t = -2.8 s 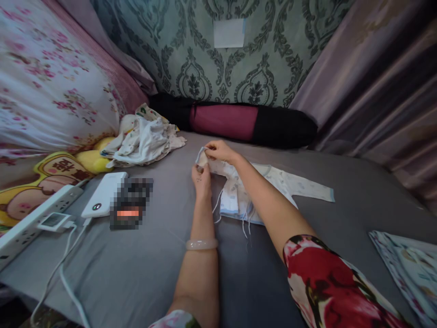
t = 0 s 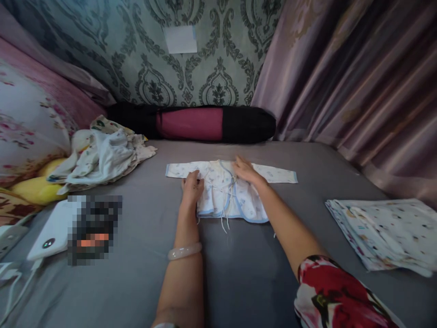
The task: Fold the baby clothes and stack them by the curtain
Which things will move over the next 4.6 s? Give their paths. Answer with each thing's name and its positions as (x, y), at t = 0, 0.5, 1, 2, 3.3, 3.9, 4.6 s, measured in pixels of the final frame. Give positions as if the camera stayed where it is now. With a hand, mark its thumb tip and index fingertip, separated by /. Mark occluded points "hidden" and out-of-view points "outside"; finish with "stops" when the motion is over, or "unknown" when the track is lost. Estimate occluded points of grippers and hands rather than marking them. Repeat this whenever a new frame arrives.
left hand: (201, 180)/(200, 171) (201, 181)/(200, 173) (194, 186)/(190, 183) (192, 210)/(196, 201) (221, 201)/(220, 200) (230, 200)/(230, 201) (230, 206)/(234, 206)
right hand: (232, 162)/(233, 156) (247, 170)/(249, 162) (276, 208)/(270, 197) (277, 215)/(273, 203) (242, 205)/(240, 199) (240, 194)/(241, 195) (233, 196)/(233, 196)

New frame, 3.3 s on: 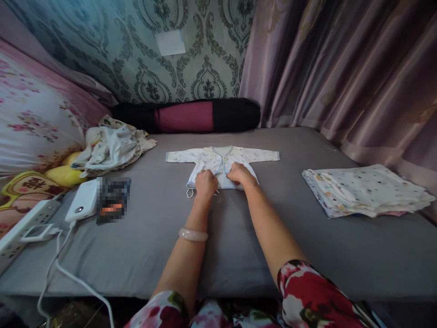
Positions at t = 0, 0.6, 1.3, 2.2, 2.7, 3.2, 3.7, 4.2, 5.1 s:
left hand: (213, 177)/(213, 177) (220, 174)/(221, 176) (220, 179)/(224, 180) (225, 176)/(221, 168) (223, 179)/(225, 174) (224, 176)/(225, 177) (221, 176)/(224, 177) (221, 179)/(223, 176) (220, 179)/(223, 173)
right hand: (230, 179)/(230, 175) (228, 169)/(229, 169) (223, 172)/(222, 171) unknown

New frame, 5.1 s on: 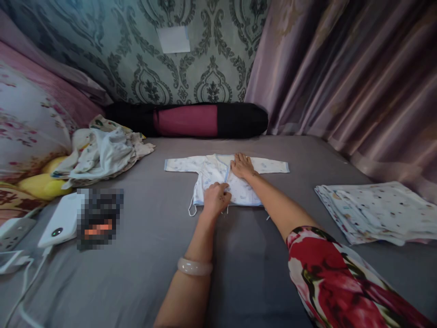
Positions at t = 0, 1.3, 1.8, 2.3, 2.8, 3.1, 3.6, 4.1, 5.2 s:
left hand: (226, 194)/(228, 185) (217, 189)/(219, 184) (195, 189)/(193, 190) (195, 193)/(195, 193) (196, 194)/(196, 193) (196, 194)/(196, 194) (201, 191)/(196, 197) (200, 209)/(194, 207) (212, 162)/(213, 156)
right hand: (232, 161)/(236, 155) (232, 218)/(230, 203) (225, 164)/(222, 165) (225, 162)/(222, 158) (202, 170)/(208, 161) (202, 162)/(207, 156) (219, 154)/(220, 150) (220, 181)/(227, 171) (220, 182)/(226, 172)

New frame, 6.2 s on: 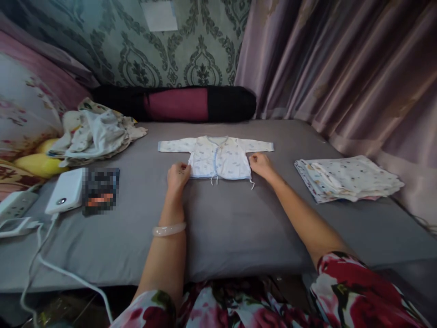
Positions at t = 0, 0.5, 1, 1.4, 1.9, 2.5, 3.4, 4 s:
left hand: (189, 167)/(189, 169) (187, 171)/(188, 169) (191, 167)/(189, 164) (223, 172)/(224, 165) stops
right hand: (249, 158)/(248, 160) (245, 169)/(248, 165) (246, 168)/(245, 166) (229, 172)/(230, 163) (222, 155)/(223, 147) (219, 143)/(223, 138) (236, 146)/(240, 142) (251, 144)/(252, 142)

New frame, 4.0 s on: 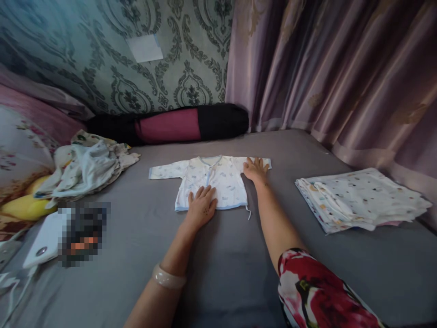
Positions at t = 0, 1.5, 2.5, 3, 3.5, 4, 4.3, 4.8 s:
left hand: (215, 200)/(216, 190) (238, 170)/(233, 158) (207, 174)/(205, 161) (207, 176)/(210, 166) (207, 176)/(210, 168) (207, 175)/(209, 168) (204, 173)/(203, 167) (198, 174)/(199, 170)
right hand: (246, 163)/(248, 159) (261, 148)/(257, 148) (211, 168)/(210, 160) (210, 174)/(209, 166) (214, 166)/(220, 160) (224, 164)/(231, 157) (221, 164)/(227, 157) (220, 162)/(227, 156)

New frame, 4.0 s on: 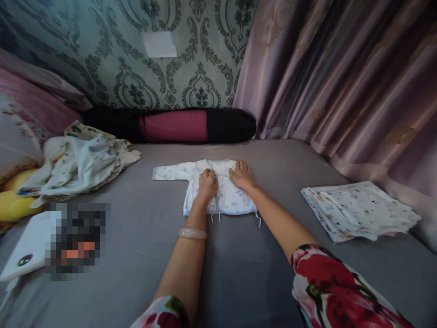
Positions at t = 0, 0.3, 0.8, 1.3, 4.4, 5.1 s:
left hand: (214, 180)/(215, 172) (211, 177)/(210, 171) (205, 177)/(205, 173) (201, 176)/(202, 174) (158, 163)/(160, 165) (182, 155)/(184, 153)
right hand: (231, 169)/(238, 162) (228, 169)/(234, 162) (228, 167)/(233, 161) (227, 168)/(231, 161) (192, 171)/(192, 169) unknown

